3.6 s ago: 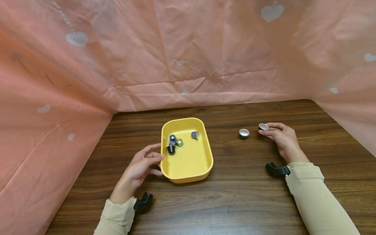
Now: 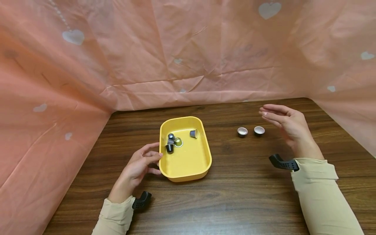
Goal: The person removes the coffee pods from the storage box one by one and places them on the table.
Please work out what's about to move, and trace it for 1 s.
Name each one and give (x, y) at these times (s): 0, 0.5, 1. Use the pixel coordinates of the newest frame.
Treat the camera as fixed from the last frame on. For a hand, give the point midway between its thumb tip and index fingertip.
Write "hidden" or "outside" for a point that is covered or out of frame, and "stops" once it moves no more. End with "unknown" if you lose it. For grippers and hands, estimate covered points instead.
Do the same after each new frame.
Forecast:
right hand: (267, 110) (249, 108) (221, 107)

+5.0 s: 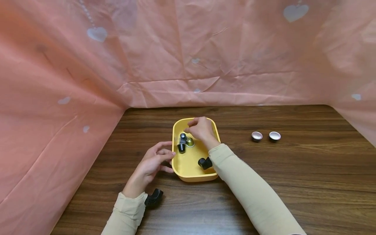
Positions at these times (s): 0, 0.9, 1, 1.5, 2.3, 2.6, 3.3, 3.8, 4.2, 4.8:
right hand: (189, 128) (183, 132) (183, 133) (184, 134) (187, 132) (190, 130) (189, 133) (188, 134) (188, 134) (186, 131)

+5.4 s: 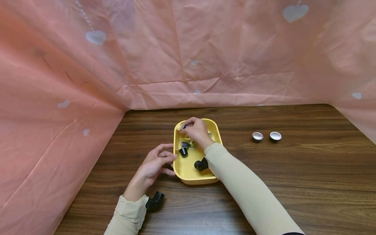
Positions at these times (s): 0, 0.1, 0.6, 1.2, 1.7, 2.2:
blue coffee pod with silver lid: (183, 127) (183, 127) (182, 128) (179, 122) (175, 116) (180, 113)
right hand: (185, 129) (185, 129) (184, 129) (181, 123) (177, 116) (181, 113)

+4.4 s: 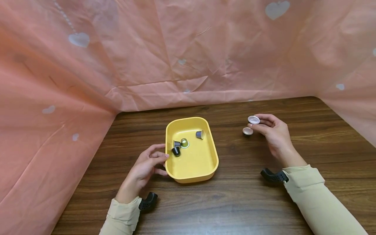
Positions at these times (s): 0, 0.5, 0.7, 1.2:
blue coffee pod with silver lid: (254, 121) (269, 126) (268, 126) (273, 131)
right hand: (255, 120) (269, 125) (270, 126) (274, 131)

